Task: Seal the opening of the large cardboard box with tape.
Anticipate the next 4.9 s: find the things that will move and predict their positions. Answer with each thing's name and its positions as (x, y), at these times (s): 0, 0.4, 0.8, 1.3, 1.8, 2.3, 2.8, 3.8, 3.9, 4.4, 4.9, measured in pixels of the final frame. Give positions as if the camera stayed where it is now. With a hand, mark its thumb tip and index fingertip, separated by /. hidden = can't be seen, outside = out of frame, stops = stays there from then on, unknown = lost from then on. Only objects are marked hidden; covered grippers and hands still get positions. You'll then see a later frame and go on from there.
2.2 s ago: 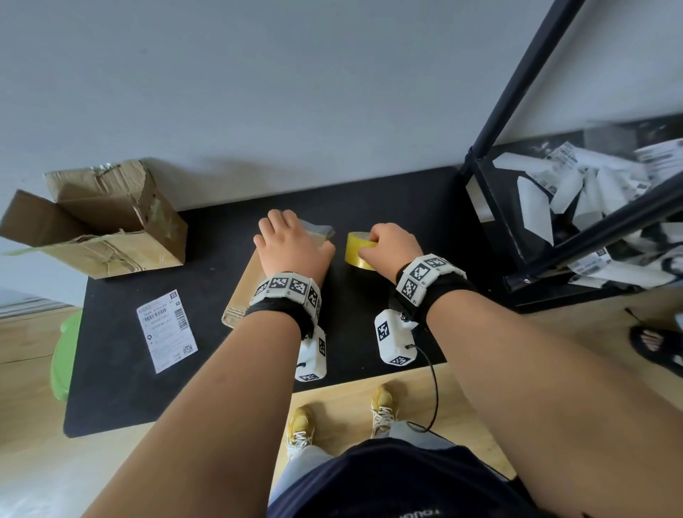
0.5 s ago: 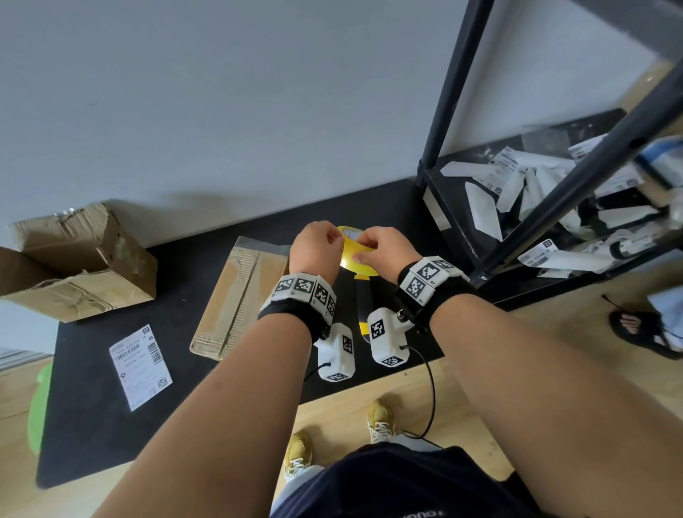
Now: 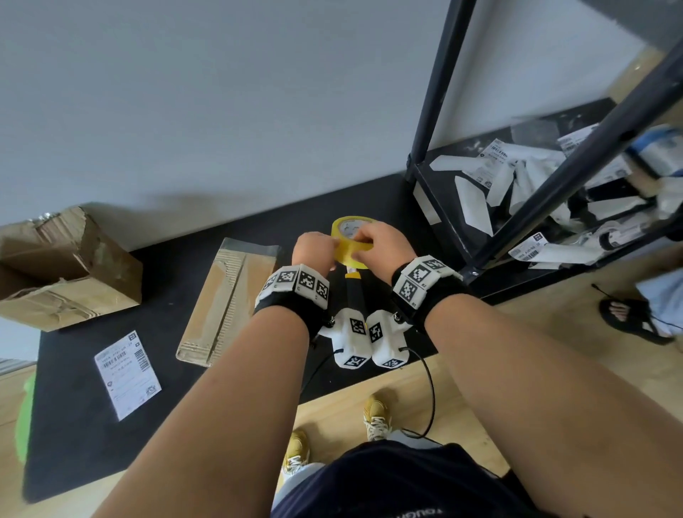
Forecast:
yellow tape roll: (354, 240) (359, 230) (359, 229) (357, 235) (381, 255) (393, 253) stops
closed taped cardboard box: (228, 302) (228, 302) (228, 302) (228, 302) (228, 302) (228, 302) (228, 302) (236, 299) (236, 296) (232, 296) (240, 266)
left hand: (336, 244)/(340, 245) (338, 249)/(338, 255) (335, 233)/(336, 229) (329, 222)/(329, 226) (306, 230)/(309, 230) (296, 239)/(300, 236) (250, 250)/(254, 229) (269, 297)/(215, 256) (268, 298)/(225, 254) (252, 312)/(249, 254) (212, 284)/(208, 283)
right hand: (358, 252)/(356, 249) (361, 247)/(352, 239) (359, 242)/(354, 229) (354, 243)/(353, 233) (370, 251)/(379, 258) (382, 273)/(388, 267) (356, 252)/(352, 239) (307, 244)/(294, 243) (308, 238)/(293, 233) (273, 251)/(263, 241) (303, 251)/(290, 249)

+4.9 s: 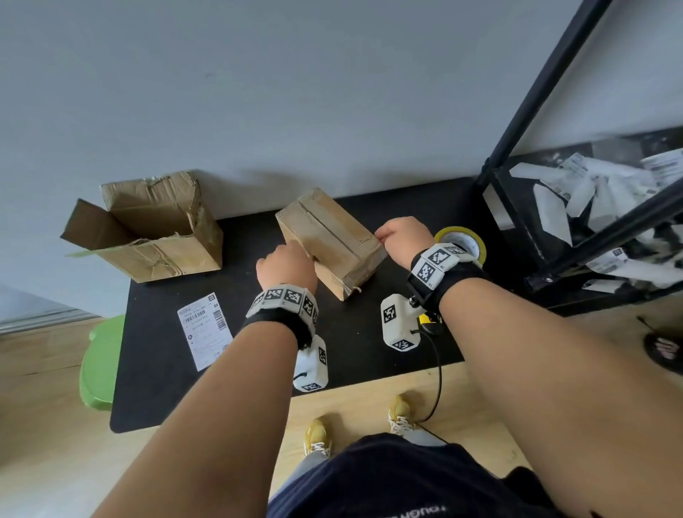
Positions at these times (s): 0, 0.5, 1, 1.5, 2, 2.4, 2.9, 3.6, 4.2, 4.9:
closed taped cardboard box: (331, 242) (326, 239) (325, 234) (325, 234) (325, 234) (325, 234) (325, 234) (323, 228) (323, 228) (353, 234)
left hand: (302, 256)/(295, 255) (299, 264)/(300, 251) (309, 275)/(311, 277) (302, 265)/(304, 270) (305, 260)/(303, 267) (302, 260)/(297, 264) (320, 262)/(306, 230) (315, 262)/(310, 225) (308, 258)/(312, 231) (352, 269)/(343, 231)
right hand: (390, 236)/(374, 234) (372, 249)/(356, 250) (363, 254)/(363, 260) (356, 259)/(368, 271) (348, 260)/(362, 270) (351, 258)/(367, 265) (339, 262)/(352, 236) (354, 259)/(348, 238) (363, 255)/(347, 238) (407, 219)/(401, 219)

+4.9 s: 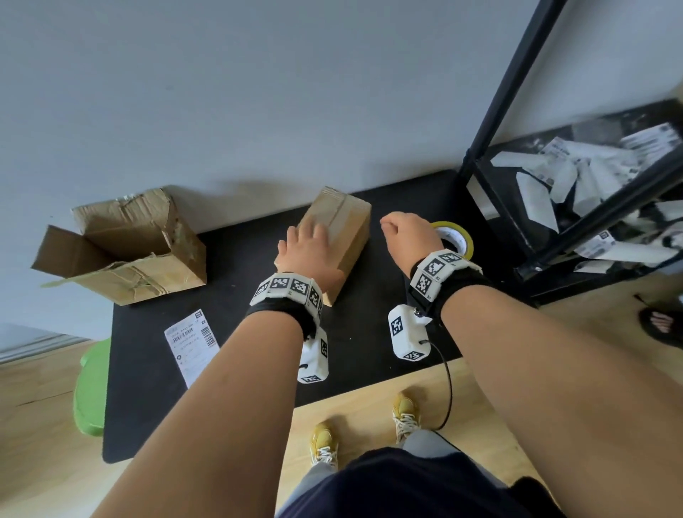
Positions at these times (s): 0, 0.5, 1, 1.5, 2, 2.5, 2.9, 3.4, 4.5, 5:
yellow tape roll: (447, 245) (447, 245) (444, 245) (444, 249) (402, 214) (347, 209) (351, 216) (347, 214) (340, 217) (344, 209)
closed taped cardboard box: (332, 241) (305, 271) (309, 278) stops
left hand: (337, 275)/(325, 237) (336, 264)/(317, 237) (331, 256)/(320, 228) (334, 258)/(321, 232) (339, 237)/(337, 222) (332, 198)/(337, 219) (339, 207)/(342, 216) (333, 194)/(335, 213) (321, 194)/(326, 217) (331, 200)/(336, 201)
right hand: (389, 220)/(384, 220) (363, 249)/(358, 248) (418, 250)/(425, 248) (441, 265)/(440, 262) (403, 208)/(400, 214) (361, 214)/(352, 220) (354, 193)/(357, 206) (352, 197)/(351, 208) (347, 205)/(348, 216) (348, 197)/(350, 205)

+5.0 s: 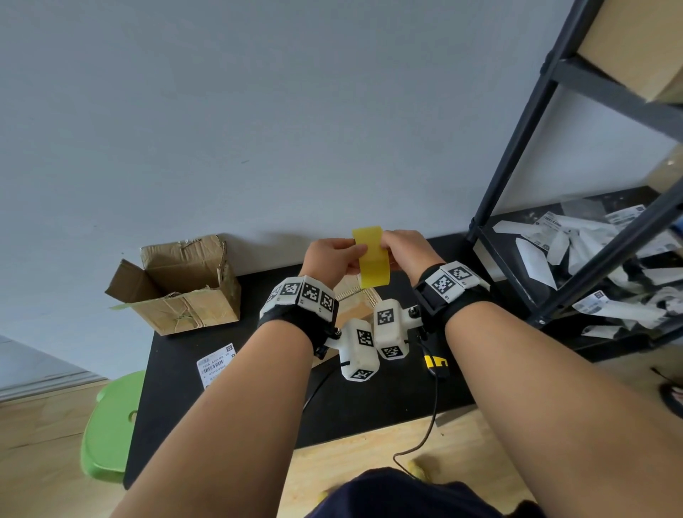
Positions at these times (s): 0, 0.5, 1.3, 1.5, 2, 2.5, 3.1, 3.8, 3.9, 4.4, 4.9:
yellow tape roll: (371, 257) (376, 260) (374, 254) (371, 254) (380, 243) (375, 243) (371, 235) stops
left hand: (364, 248)/(368, 249) (368, 249)/(372, 252) (366, 240)/(366, 247) (362, 238)/(364, 248) (377, 238)/(375, 247) (365, 225)/(365, 239) (365, 218)/(366, 231) (355, 216)/(357, 226) (357, 210)/(360, 225) (365, 222)/(363, 228) (366, 227)/(363, 231)
right hand: (379, 245)/(379, 252) (380, 247)/(379, 256) (391, 251)/(390, 256) (387, 254)/(390, 258) (390, 230)/(389, 236) (384, 228)/(387, 237) (381, 229)/(379, 234) (381, 225)/(378, 232) (381, 214)/(380, 224) (383, 222)/(386, 226) (378, 218)/(378, 229)

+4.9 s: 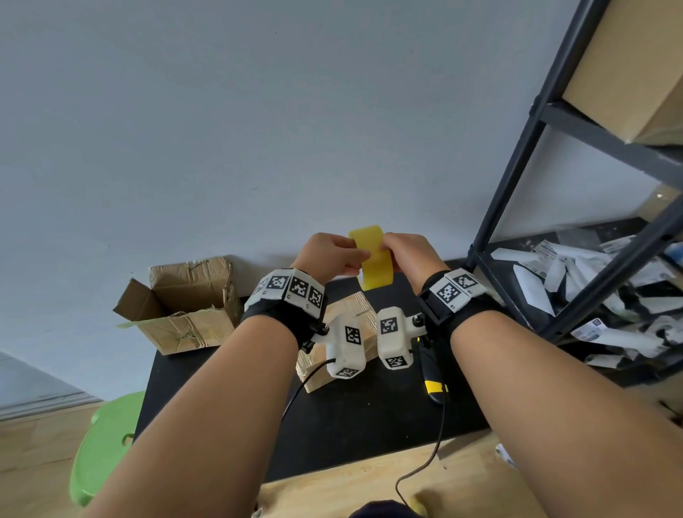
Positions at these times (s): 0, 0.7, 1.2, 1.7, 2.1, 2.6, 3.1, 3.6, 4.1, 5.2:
left hand: (368, 252)/(364, 256) (358, 245)/(358, 249) (369, 255)/(357, 248) (378, 256)/(366, 248) (367, 246)/(362, 245) (362, 244)/(361, 248) (368, 245)/(366, 249) (348, 236)/(342, 234) (367, 245)/(371, 240) (350, 239)/(338, 240)
right hand: (380, 243)/(379, 254) (381, 257)/(378, 259) (383, 252)/(379, 255) (393, 259)/(392, 263) (390, 258)/(378, 257) (387, 255)/(381, 259) (400, 266)/(381, 254) (387, 272)/(373, 253) (384, 272)/(370, 258) (389, 266)/(372, 247)

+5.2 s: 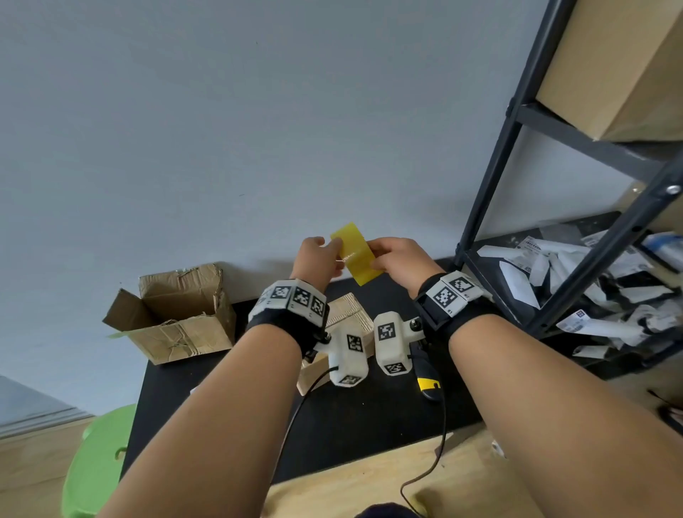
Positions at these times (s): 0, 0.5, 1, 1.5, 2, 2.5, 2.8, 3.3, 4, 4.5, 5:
left hand: (337, 241)/(326, 243) (354, 244)/(337, 228) (362, 241)/(344, 221) (362, 239)/(344, 218) (358, 239)/(340, 220) (342, 238)/(327, 232) (346, 241)/(347, 231) (346, 234)/(348, 240) (352, 240)/(350, 229) (356, 246)/(355, 240) (353, 242)/(354, 233)
right hand: (376, 266)/(359, 248) (378, 247)/(373, 253) (383, 245)/(377, 252) (388, 259)/(370, 250) (381, 248)/(370, 244) (377, 261)/(362, 247) (374, 257)/(360, 249) (364, 251)/(353, 248) (367, 248)/(353, 240) stops

